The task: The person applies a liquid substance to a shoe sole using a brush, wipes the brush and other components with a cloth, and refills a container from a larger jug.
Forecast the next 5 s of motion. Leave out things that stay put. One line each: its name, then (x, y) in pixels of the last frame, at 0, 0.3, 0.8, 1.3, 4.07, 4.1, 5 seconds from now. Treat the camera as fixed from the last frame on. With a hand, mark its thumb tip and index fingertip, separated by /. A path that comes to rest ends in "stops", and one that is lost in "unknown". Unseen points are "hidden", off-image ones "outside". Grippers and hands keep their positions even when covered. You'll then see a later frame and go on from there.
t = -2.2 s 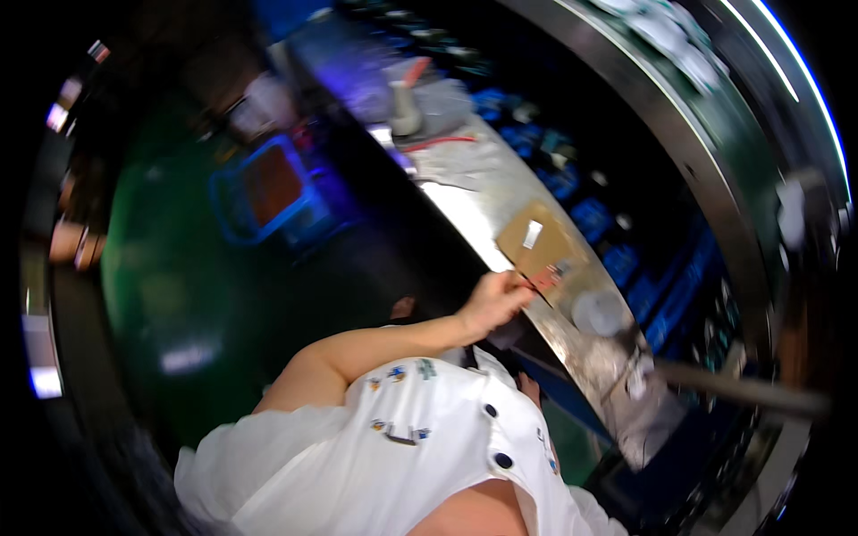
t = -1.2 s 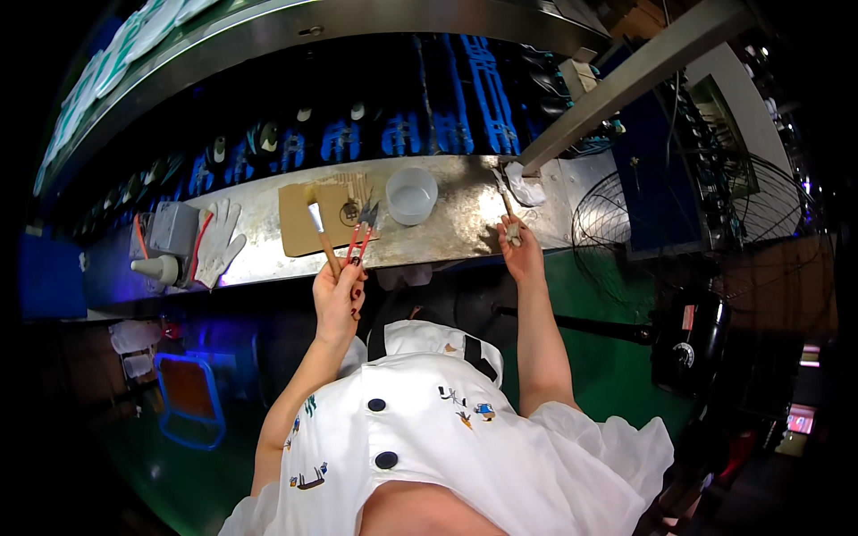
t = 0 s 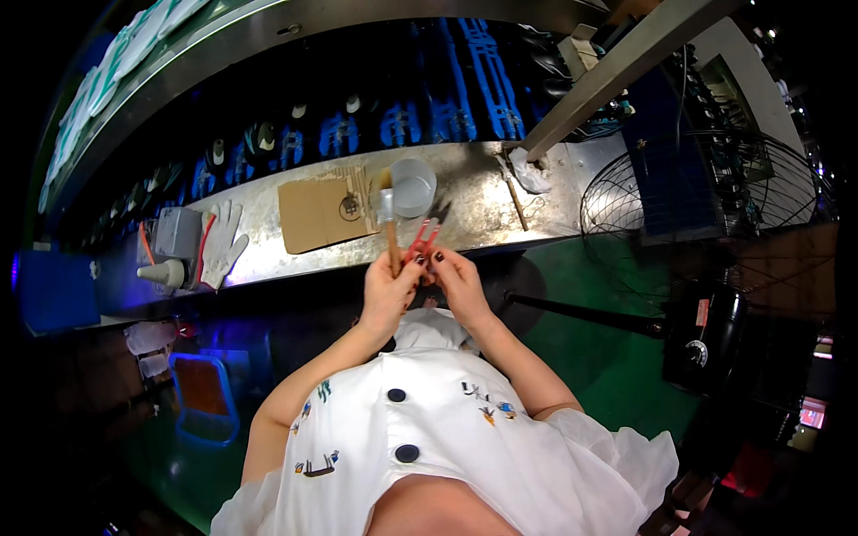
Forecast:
wooden-handled brush: (393, 241) (403, 236) (303, 261) (219, 332) (180, 366) (180, 368) (179, 340)
red-handled thread snips: (425, 237) (455, 233) (399, 210) (252, 242) (247, 243) (249, 241) (243, 237)
left hand: (419, 260)/(415, 261) (429, 265)/(429, 253) (295, 273)/(331, 265) (227, 344)/(234, 332) (190, 381)/(197, 362) (191, 385)/(198, 367) (180, 362)/(203, 347)
right hand: (434, 260)/(419, 250) (455, 245)/(440, 240) (408, 223)/(395, 225) (257, 250)/(260, 248) (245, 252)/(256, 243) (247, 249)/(259, 239) (248, 251)/(239, 235)

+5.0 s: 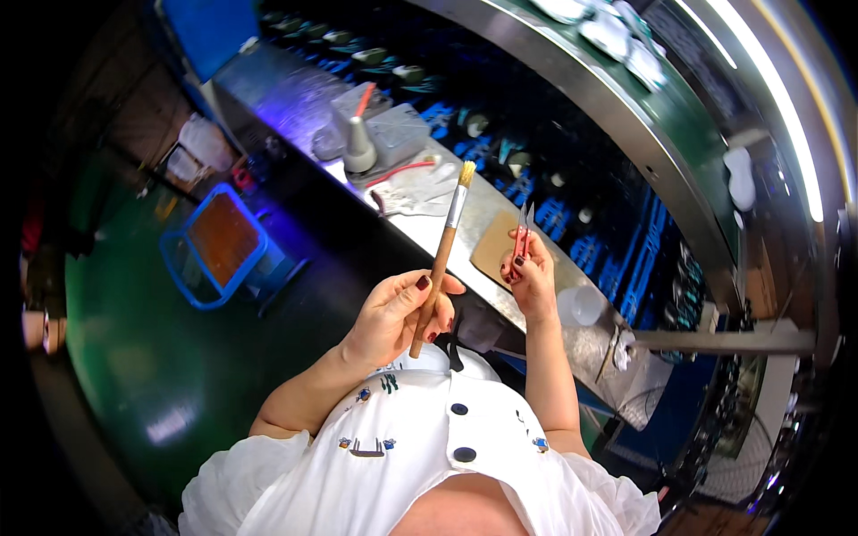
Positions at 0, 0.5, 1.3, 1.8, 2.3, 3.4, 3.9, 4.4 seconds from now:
wooden-handled brush: (442, 257) (513, 284) (507, 297) (505, 298) (493, 294) (437, 295) stops
red-handled thread snips: (521, 241) (587, 282) (585, 275) (581, 280) (569, 272) (528, 253) (528, 258) (523, 259)
left hand: (423, 275)/(458, 290) (493, 306)/(509, 317) (484, 325)/(491, 318) (481, 322)/(489, 316) (471, 321)/(479, 314) (424, 320)/(424, 310) stops
right hand: (516, 254)/(514, 234) (586, 281)/(576, 268) (570, 274)/(590, 269) (565, 279)/(586, 273) (553, 272)/(574, 271) (516, 257)/(532, 249) (514, 260)/(534, 253) (508, 262)/(529, 256)

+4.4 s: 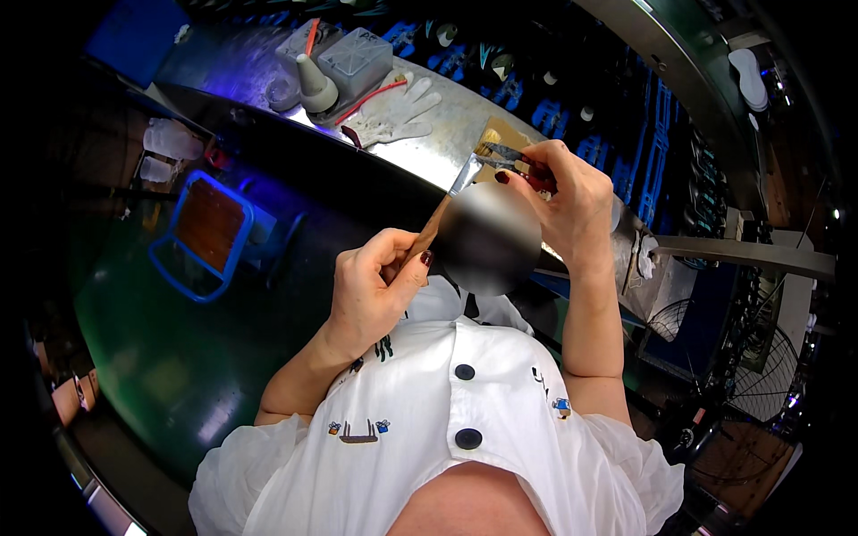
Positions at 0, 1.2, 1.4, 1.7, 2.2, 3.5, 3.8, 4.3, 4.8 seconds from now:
red-handled thread snips: (526, 166) (540, 139) (526, 150) (542, 152) (532, 154) (522, 165) (540, 158) (549, 147) (530, 159)
left hand: (424, 257)/(423, 249) (412, 259)/(416, 252) (411, 258)/(418, 251) (407, 252)/(423, 251) (415, 256)/(421, 251) (414, 261)/(420, 256) (414, 261)/(420, 253) (414, 257)/(423, 254) (408, 253)/(425, 257)
right hand: (507, 172)/(531, 162) (519, 144)/(546, 137) (508, 150)/(537, 143) (520, 152)/(546, 146) (511, 161)/(539, 152) (505, 172)/(530, 165) (519, 165)/(544, 161) (531, 148)/(555, 147) (511, 163)/(537, 157)

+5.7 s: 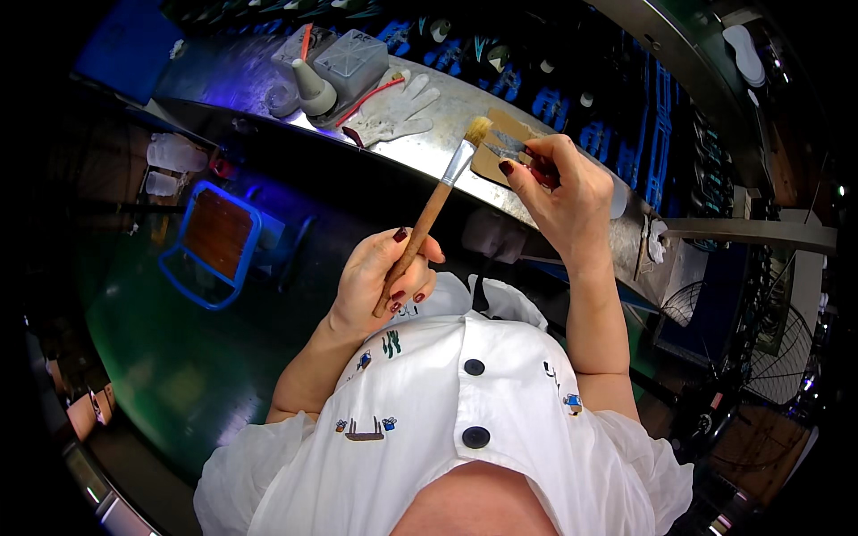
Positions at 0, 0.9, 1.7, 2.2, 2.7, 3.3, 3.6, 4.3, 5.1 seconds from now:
red-handled thread snips: (528, 159) (528, 152) (524, 153) (520, 154) (519, 152) (523, 139) (520, 148) stops
left hand: (394, 228)/(436, 259) (406, 232)/(438, 262) (408, 237)/(440, 264) (406, 240)/(438, 266) (406, 236)/(438, 263) (394, 231)/(430, 264) (390, 230)/(426, 261) (415, 240)/(438, 261) (417, 237)/(441, 261)
right hand: (507, 164)/(534, 153) (508, 158)/(535, 149) (508, 161)/(532, 150) (501, 165)/(529, 151) (501, 162)/(528, 153) (505, 141)/(531, 133) (499, 154)/(525, 142) (504, 157)/(530, 147) (507, 160)/(531, 151)

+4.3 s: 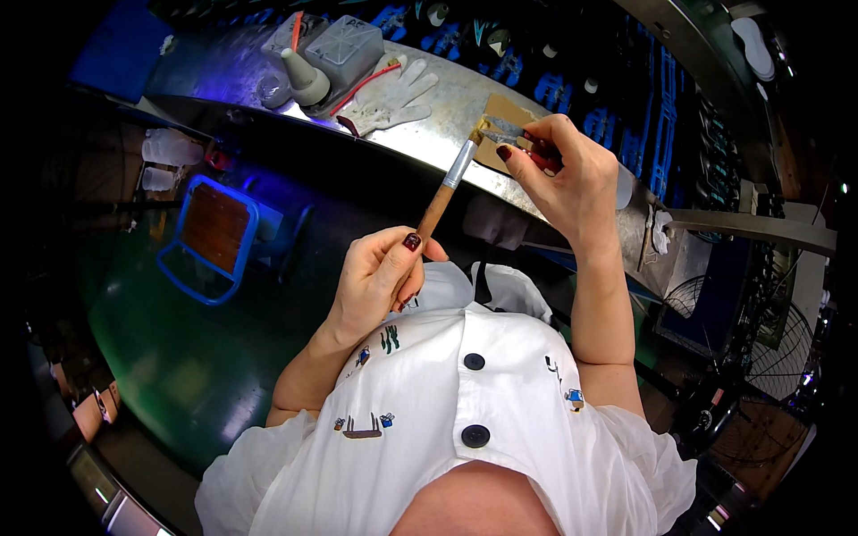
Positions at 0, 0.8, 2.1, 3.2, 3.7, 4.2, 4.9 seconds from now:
left hand: (412, 238)/(437, 259) (414, 235)/(439, 259) (393, 225)/(431, 265) (393, 223)/(428, 269) unknown

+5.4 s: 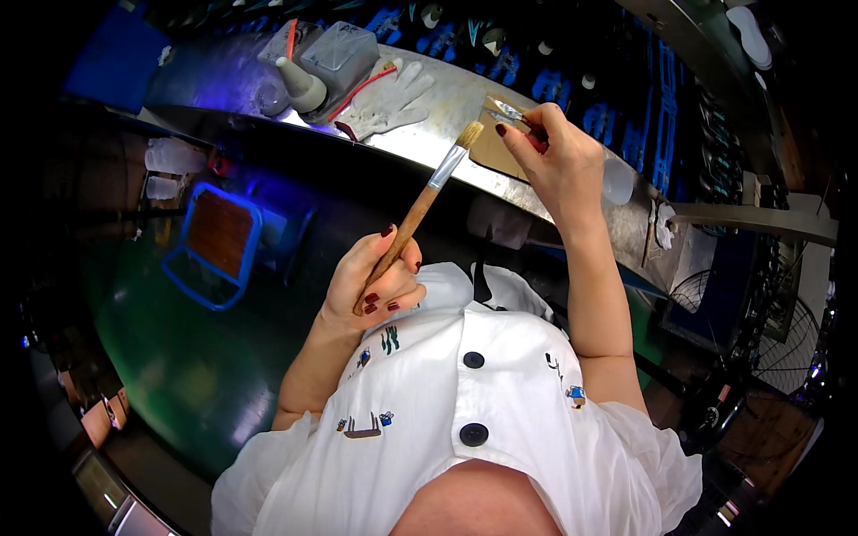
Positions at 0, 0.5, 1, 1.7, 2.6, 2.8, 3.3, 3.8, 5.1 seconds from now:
wooden-handled brush: (417, 214) (423, 198) (431, 212) (368, 195) (319, 168) (324, 159) (359, 135) (368, 138) (576, 176)
red-handled thread snips: (526, 127) (539, 139) (522, 143) (510, 136) (413, 133) (417, 143) (385, 130) (391, 147) hidden
left hand: (383, 225)/(408, 264) (409, 227)/(420, 230) (421, 242)/(416, 238) (357, 209)/(383, 219) (315, 187)/(337, 195) (328, 177)/(338, 185) (365, 153)/(358, 140) (371, 154)/(360, 129) (544, 75)/(530, 46)
right hand: (509, 132)/(531, 125) (524, 143)/(546, 137) (506, 146)/(533, 139) (507, 143)/(513, 133) (412, 141)/(398, 155) (419, 146)/(413, 161) (399, 149)/(391, 126) (411, 161)/(401, 143) (558, 204)/(556, 201)

